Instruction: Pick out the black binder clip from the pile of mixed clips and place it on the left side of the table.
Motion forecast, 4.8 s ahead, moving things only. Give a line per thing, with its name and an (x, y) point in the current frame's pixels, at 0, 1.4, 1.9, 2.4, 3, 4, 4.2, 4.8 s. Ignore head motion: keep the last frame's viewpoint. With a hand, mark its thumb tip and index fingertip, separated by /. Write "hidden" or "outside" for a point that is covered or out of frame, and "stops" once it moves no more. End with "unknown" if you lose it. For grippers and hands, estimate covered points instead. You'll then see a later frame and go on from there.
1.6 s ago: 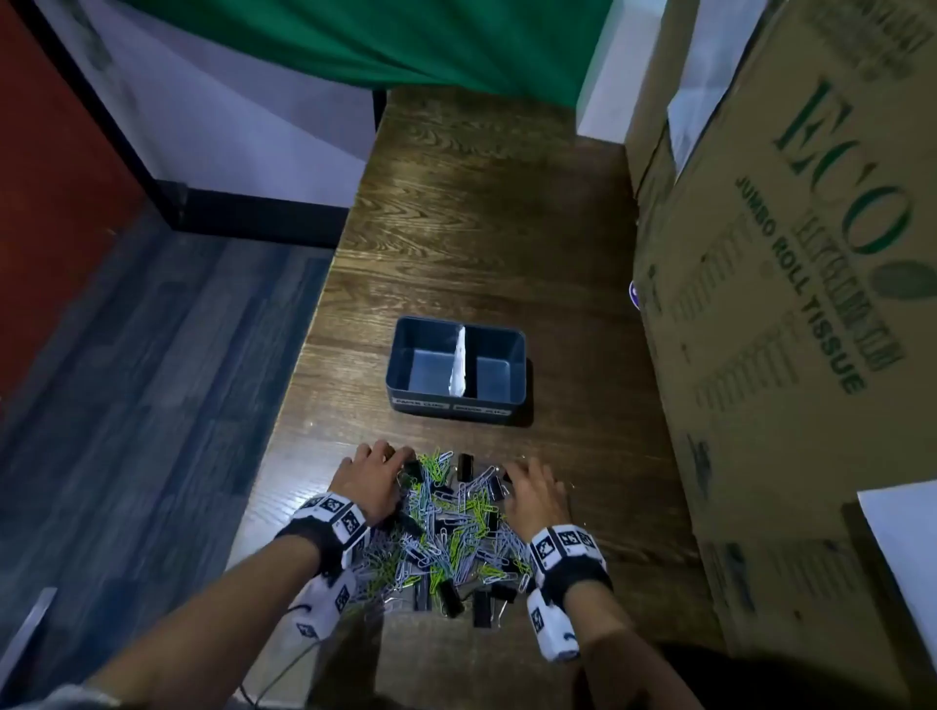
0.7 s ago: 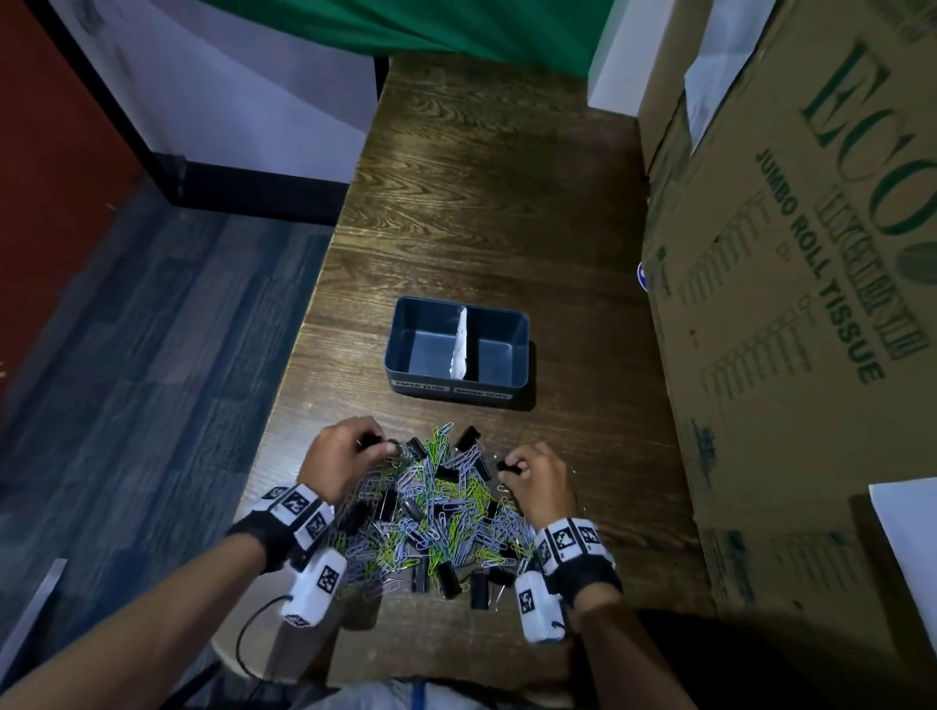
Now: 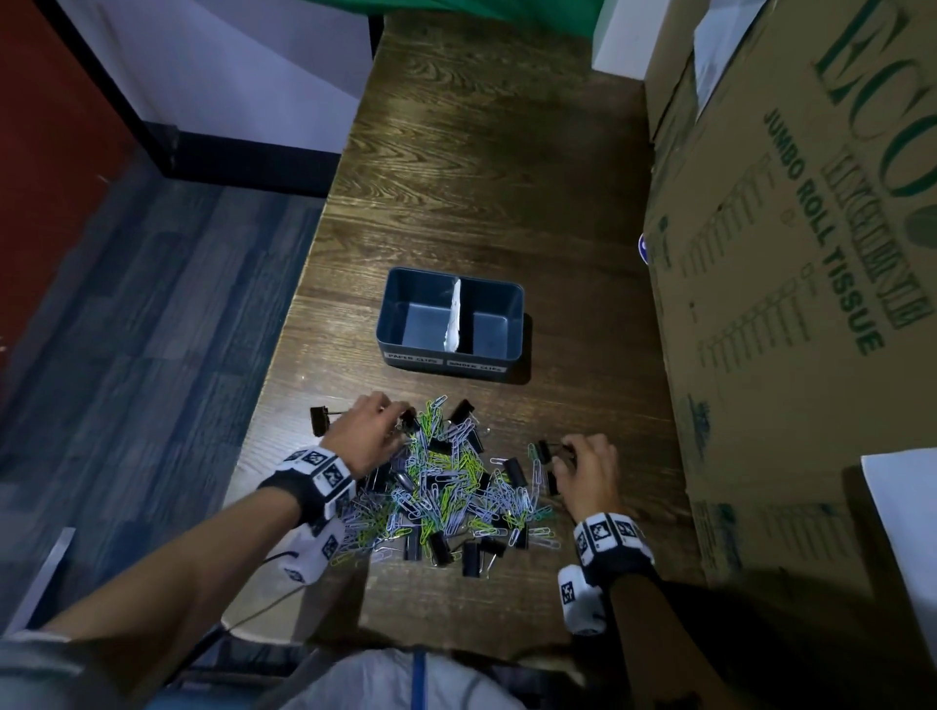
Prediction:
black binder clip: (408, 419) hidden (338, 400) stops
black binder clip: (461, 411) (461, 411) (478, 414) (420, 399) (299, 435) (286, 453) stops
black binder clip: hidden hidden hidden hidden (382, 477) (410, 471) (401, 459) (313, 474)
black binder clip: (543, 452) (582, 467) (597, 485) stops
black binder clip: hidden (542, 486) (532, 483) (574, 455) (583, 461) stops
left hand: (409, 440)/(407, 404) (390, 398)/(382, 393) (456, 437)/(473, 398) (422, 406)/(421, 400) (301, 450)/(290, 428) (416, 489)/(410, 455) (408, 471)/(406, 447) (313, 488)/(303, 461)
right hand: (555, 465)/(561, 445) (574, 482)/(580, 466) (530, 497)/(523, 477) (564, 467)/(563, 448) (583, 472)/(584, 453) (490, 485)/(498, 466) (487, 487)/(493, 460) (517, 491)/(483, 459)

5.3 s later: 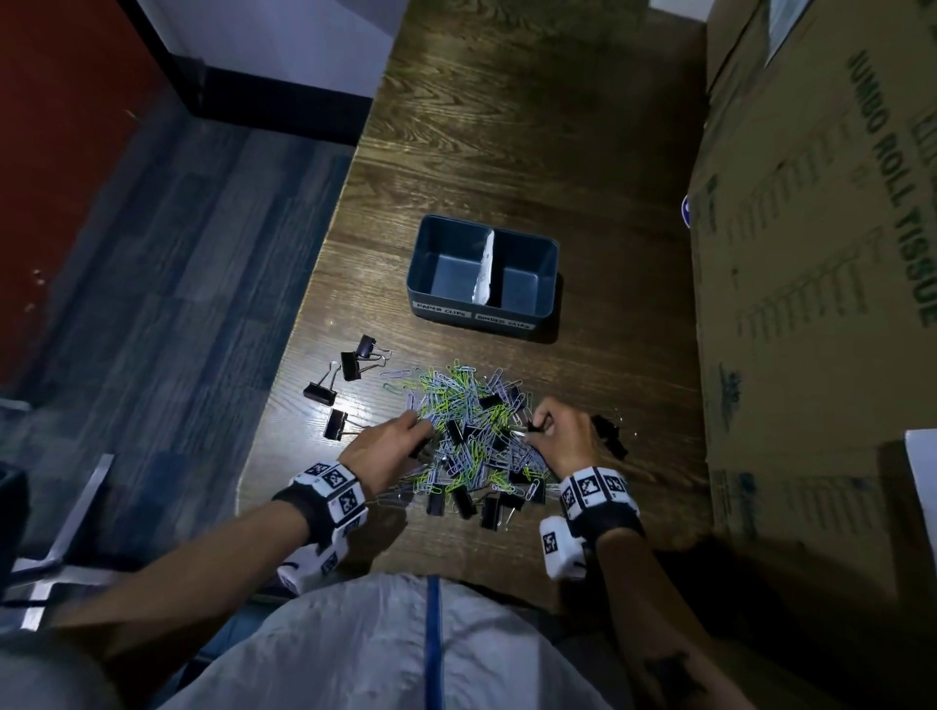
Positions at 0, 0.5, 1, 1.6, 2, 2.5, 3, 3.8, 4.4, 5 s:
black binder clip: (417, 444) (371, 398) (358, 400) (348, 401) stops
black binder clip: (454, 432) (454, 432) (454, 432) (463, 434) (468, 430) (422, 385) (359, 363) (357, 375) (356, 383) (356, 383)
black binder clip: (536, 426) (608, 417) (605, 419) (622, 427) (622, 427) (622, 427) hidden hidden hidden hidden
black binder clip: hidden hidden hidden hidden (521, 407) (536, 419) (535, 423) (613, 416) stops
black binder clip: (490, 400) (490, 400) (490, 400) (490, 400) (490, 400) (490, 400) (490, 400) (490, 400) (492, 392) (517, 395)
left hand: (416, 463)/(428, 433) (374, 408)/(377, 398) (384, 412)/(386, 374) (445, 453)/(464, 415) (468, 449)/(469, 412) (431, 400)/(429, 384) (369, 379)/(360, 364) (395, 406)/(401, 371) (473, 469)/(470, 440) (438, 519)/(450, 497)
right hand: (529, 438)/(535, 429) (602, 422)/(604, 411) (603, 421)/(608, 403) (521, 424)/(507, 386) (510, 421)/(518, 401) (525, 432)/(530, 406) (529, 432)/(528, 416) (619, 428)/(612, 413) (481, 401)/(498, 379) (518, 407)/(509, 392)

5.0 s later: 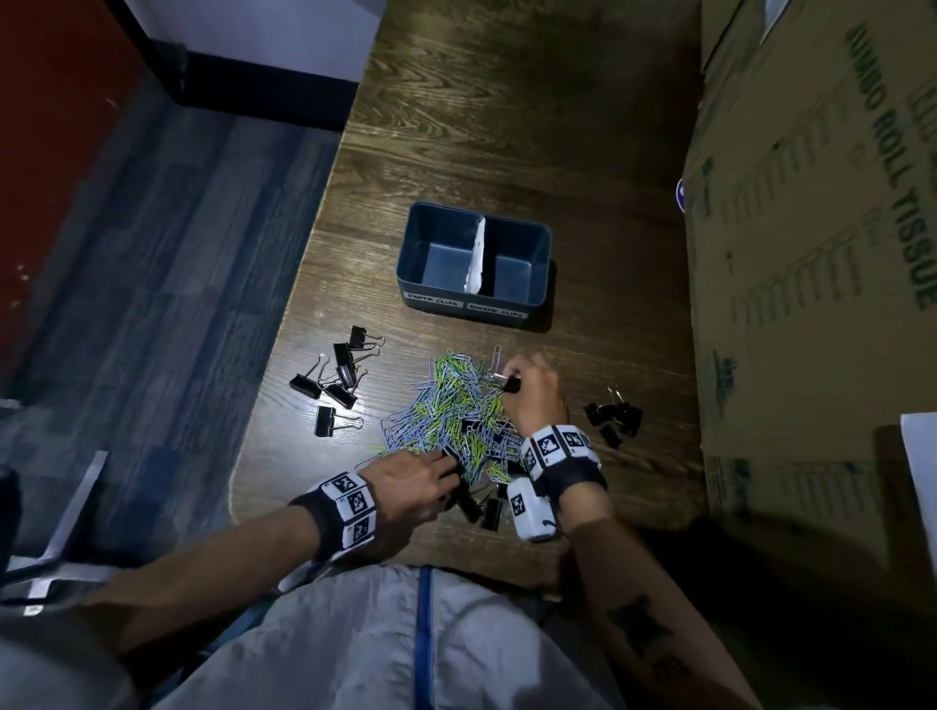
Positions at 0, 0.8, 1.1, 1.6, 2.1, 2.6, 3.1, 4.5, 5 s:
black binder clip: (451, 461) (399, 373) (366, 363) (377, 372) stops
black binder clip: (462, 499) (462, 499) (462, 499) (462, 499) (462, 499) (461, 503) (418, 418) (415, 357) (415, 357)
black binder clip: (511, 385) (607, 407) (612, 407) (614, 416) hidden hidden hidden hidden hidden
left hand: (433, 510)/(445, 488) (411, 391)/(404, 366) (376, 381)/(366, 360) (355, 516)/(361, 470) (445, 474)/(449, 445) (450, 508)/(463, 488) (416, 427)/(423, 426) (463, 531)/(486, 514) (474, 522)/(488, 499)
right hand: (512, 397)/(502, 382) (615, 413)/(605, 396) (609, 425)/(611, 406) (501, 515)/(530, 502) (487, 508)/(503, 476) (473, 527)/(492, 483) (501, 496)/(502, 477) (542, 459)/(548, 449) (510, 502)/(524, 475)

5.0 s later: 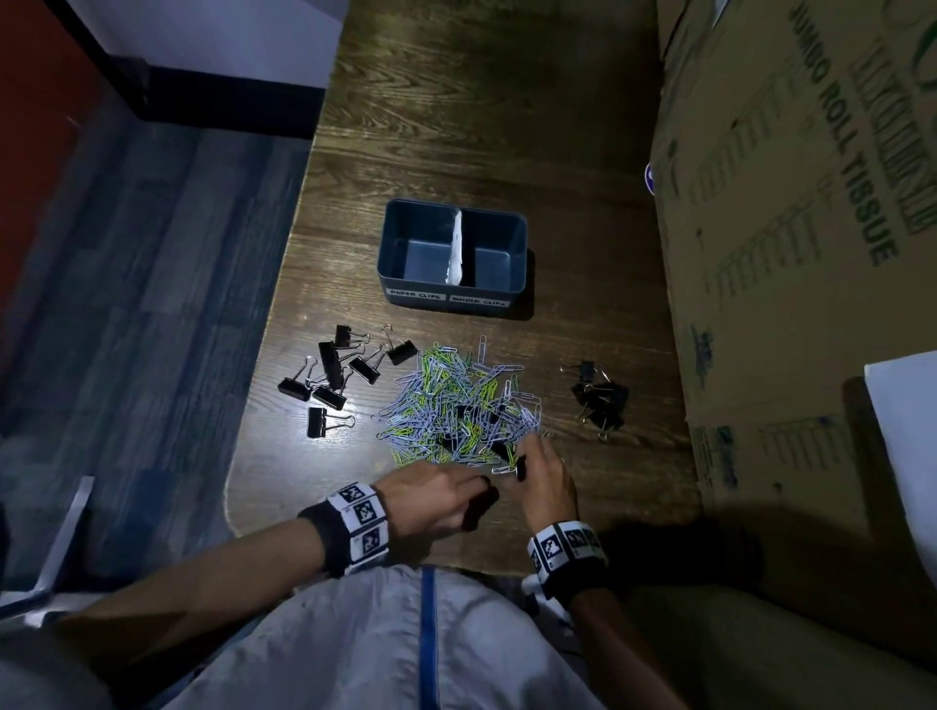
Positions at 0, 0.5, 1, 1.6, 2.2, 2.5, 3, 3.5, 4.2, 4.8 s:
black binder clip: (480, 502) (354, 352) (354, 355) (354, 355) (354, 355) (354, 355) (354, 355) hidden hidden hidden
black binder clip: hidden hidden hidden (445, 440) (469, 429) (459, 426) (418, 379) (365, 374) (358, 384) (358, 384)
black binder clip: hidden hidden hidden hidden hidden hidden (443, 459) (443, 459) (442, 456) (464, 459)
black binder clip: (521, 467) (520, 479) (520, 490) (596, 398) (600, 415) (600, 415) hidden hidden hidden hidden
black binder clip: (501, 449) (501, 449) (501, 449) (501, 449) (500, 451) (517, 453) (589, 411) (583, 390) hidden hidden
black binder clip: hidden hidden hidden hidden hidden (494, 415) (494, 415) (494, 415) (512, 424) (505, 419)
left hand: (472, 507)/(483, 484) (359, 362)/(355, 334) (459, 463)/(484, 427) (431, 471)/(437, 440) (464, 454)/(474, 415) (464, 439)/(461, 421) (427, 389)/(430, 383) (367, 387)/(361, 361) (424, 454)/(432, 432) (451, 472)/(470, 445)
right hand: (506, 487)/(517, 460) (511, 504)/(510, 470) (515, 504)/(506, 486) (580, 404)/(588, 389) (490, 473)/(493, 447) (496, 462)/(506, 451) (574, 415)/(573, 400) (579, 397)/(575, 381) (512, 444)/(514, 435) (508, 431)/(505, 416)

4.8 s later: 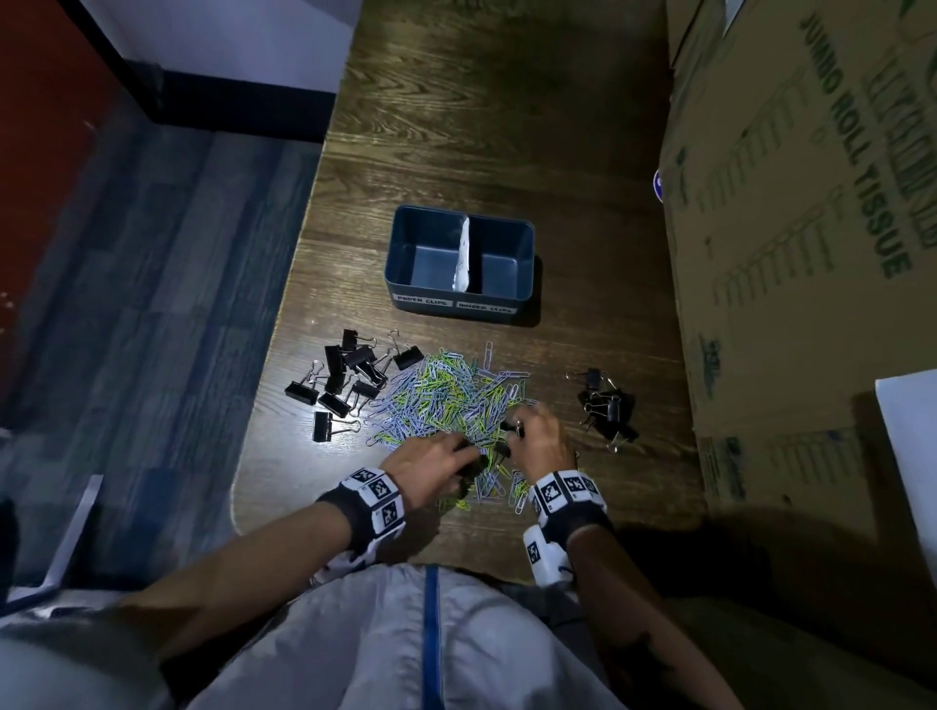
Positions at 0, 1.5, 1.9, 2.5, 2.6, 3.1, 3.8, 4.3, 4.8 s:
black binder clip: (468, 466) hidden (327, 460) stops
black binder clip: (502, 449) (502, 449) (502, 449) (509, 445) (511, 444) (516, 440) (361, 356) hidden hidden
black binder clip: (509, 426) (506, 423) (519, 411) (538, 414) (556, 405) (621, 393) (621, 365) stops
pile of colored paper clips: (454, 410) (454, 410) (454, 410) (454, 410) (454, 410) (454, 410) (454, 410) (470, 408) (475, 389)
left hand: (455, 478)/(475, 451) (416, 444)/(409, 393) (461, 447)/(454, 411) (483, 476)/(502, 438) (488, 486)/(516, 447) (500, 464)/(517, 446) (354, 366)/(358, 355) (428, 444)/(440, 398) (479, 428)/(474, 382)
right hand: (513, 437)/(509, 423) (504, 434)/(505, 421) (514, 420)/(515, 401) (530, 426)/(539, 411) (547, 414)/(556, 403) (616, 402)/(629, 389) (533, 478)/(548, 446) (491, 472)/(498, 424) (482, 433)/(493, 404)

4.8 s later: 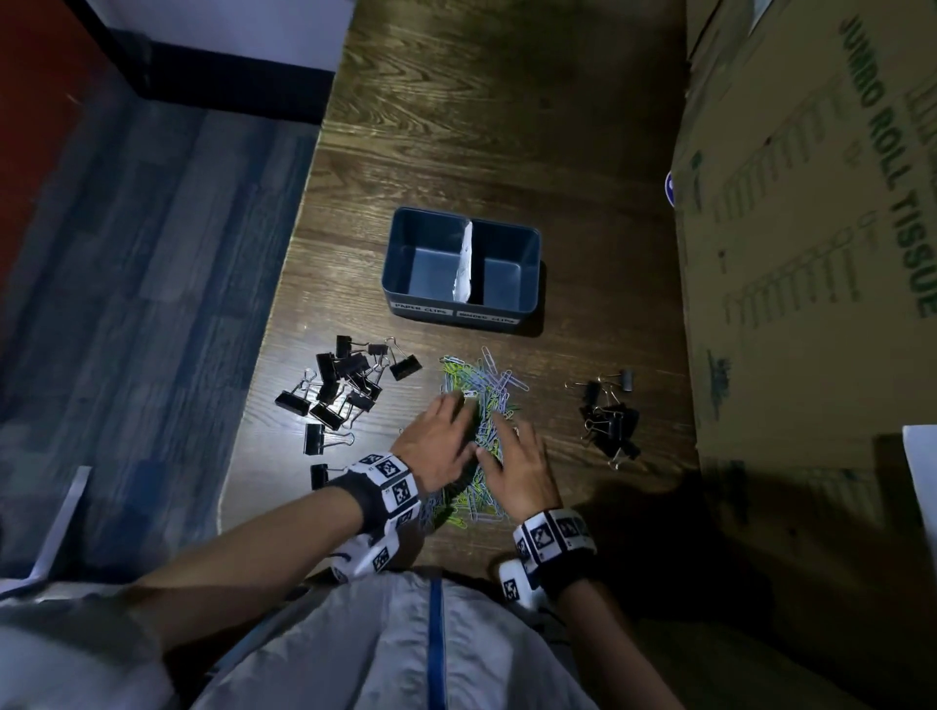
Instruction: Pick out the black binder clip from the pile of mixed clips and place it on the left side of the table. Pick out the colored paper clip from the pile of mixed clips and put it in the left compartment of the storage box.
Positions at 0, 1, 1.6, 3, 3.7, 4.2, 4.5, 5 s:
pile of colored paper clips: (477, 427) (453, 466) (473, 461) (478, 445) stops
small bunch of paper clips: hidden hidden hidden hidden hidden (456, 323) (442, 253) (427, 272)
small bunch of paper clips: hidden hidden hidden hidden hidden (520, 431) (519, 416) (486, 254)
left hand: (478, 445)/(473, 395) (410, 524)/(409, 441) (422, 495)/(454, 441) (445, 501)/(448, 410) (439, 432)/(455, 424) (458, 325)/(461, 309) (452, 253)/(447, 232) (435, 430)/(433, 397)
right hand: (481, 449)/(493, 418) (457, 471)/(490, 396) (489, 498)/(507, 436) (490, 488)/(521, 406) (513, 449)/(504, 414) (516, 441)/(511, 419) (510, 423)/(505, 409) (481, 256)/(481, 241)

